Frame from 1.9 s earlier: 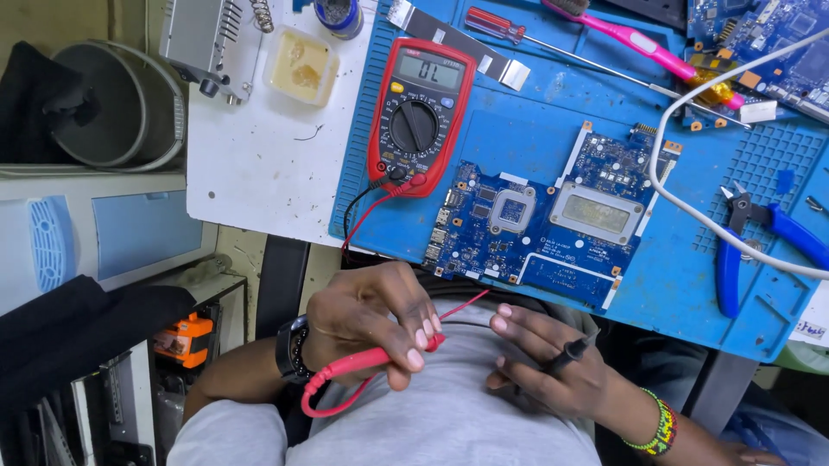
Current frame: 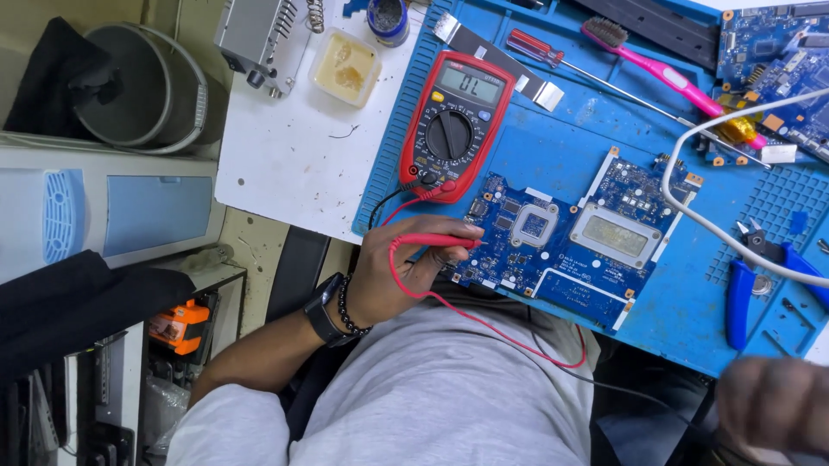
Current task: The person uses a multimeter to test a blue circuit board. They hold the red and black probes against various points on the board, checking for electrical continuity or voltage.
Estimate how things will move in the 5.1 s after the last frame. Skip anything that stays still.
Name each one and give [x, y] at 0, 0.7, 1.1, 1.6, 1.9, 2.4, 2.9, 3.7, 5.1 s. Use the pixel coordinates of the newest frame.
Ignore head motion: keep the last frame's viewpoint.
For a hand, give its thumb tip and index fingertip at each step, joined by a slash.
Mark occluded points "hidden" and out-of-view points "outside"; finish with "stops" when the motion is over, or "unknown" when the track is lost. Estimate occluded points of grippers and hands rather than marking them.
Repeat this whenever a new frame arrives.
red multimeter probe: [440, 239] [441, 219] [444, 225] [449, 226] [449, 224] [449, 227] stops
black multimeter probe: hidden [731, 282] [728, 271] [765, 263] [783, 269] [768, 245] [768, 243] [758, 248] [762, 250]
left hand: [463, 254]/[473, 237] [460, 228]/[469, 226] [466, 234]/[471, 224] [478, 224]/[480, 225] [474, 223]/[481, 222] [475, 226]/[482, 226] stops
right hand: outside [741, 287]/[702, 281] [679, 261]/[690, 253] [712, 243]/[717, 244] [725, 244]/[740, 245] [718, 221]/[722, 225] [714, 214]/[715, 222] [709, 219]/[714, 225] [715, 221]/[719, 225]

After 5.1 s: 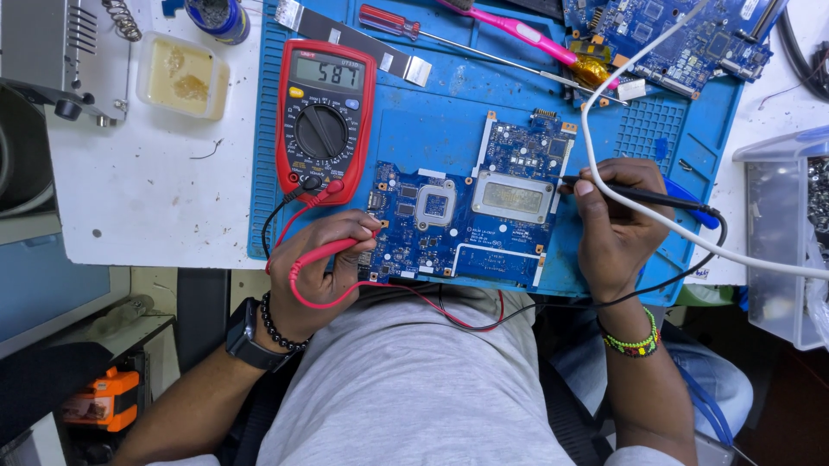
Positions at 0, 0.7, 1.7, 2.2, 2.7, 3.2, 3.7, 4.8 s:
red multimeter probe: [341, 245] [354, 297] [387, 328] [336, 313] [347, 302] [335, 331] [349, 268] [339, 262]
black multimeter probe: [628, 193] [587, 280] [524, 385] [557, 375] [581, 334] [609, 280] [594, 259] [596, 245]
left hand: [368, 234]/[373, 234] [386, 293]/[395, 282] [436, 334]/[437, 323] [379, 294]/[389, 322] [368, 312]/[388, 279] [354, 340]/[354, 362] [372, 267]/[379, 255] [353, 252]/[369, 251]
right hand: [586, 174]/[591, 177] [530, 266]/[552, 258] [483, 377]/[491, 372] [510, 359]/[529, 359] [539, 321]/[563, 318] [571, 263]/[592, 256] [562, 245]/[576, 240] [562, 238]/[577, 224]

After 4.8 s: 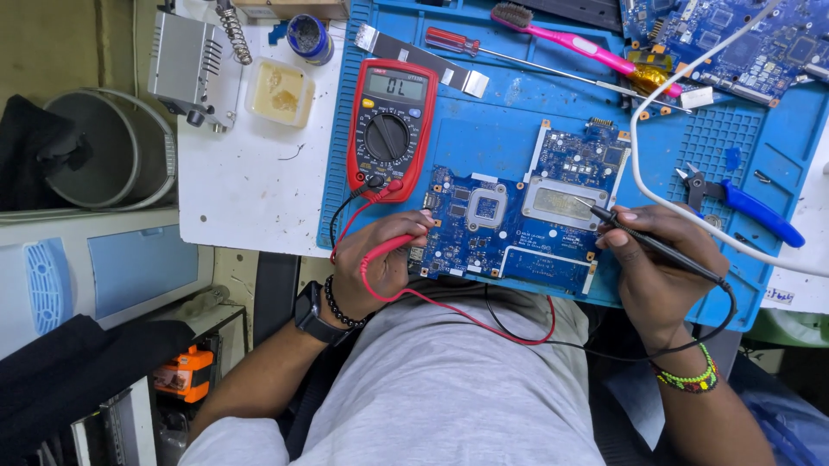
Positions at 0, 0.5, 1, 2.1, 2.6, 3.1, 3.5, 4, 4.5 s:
black multimeter probe: [648, 241] [652, 233] [661, 214] [682, 183] stops
right hand: [612, 232]/[629, 220] [617, 224]/[629, 210] [626, 198]/[635, 192] [636, 174]/[651, 169] [632, 172]/[641, 175] stops

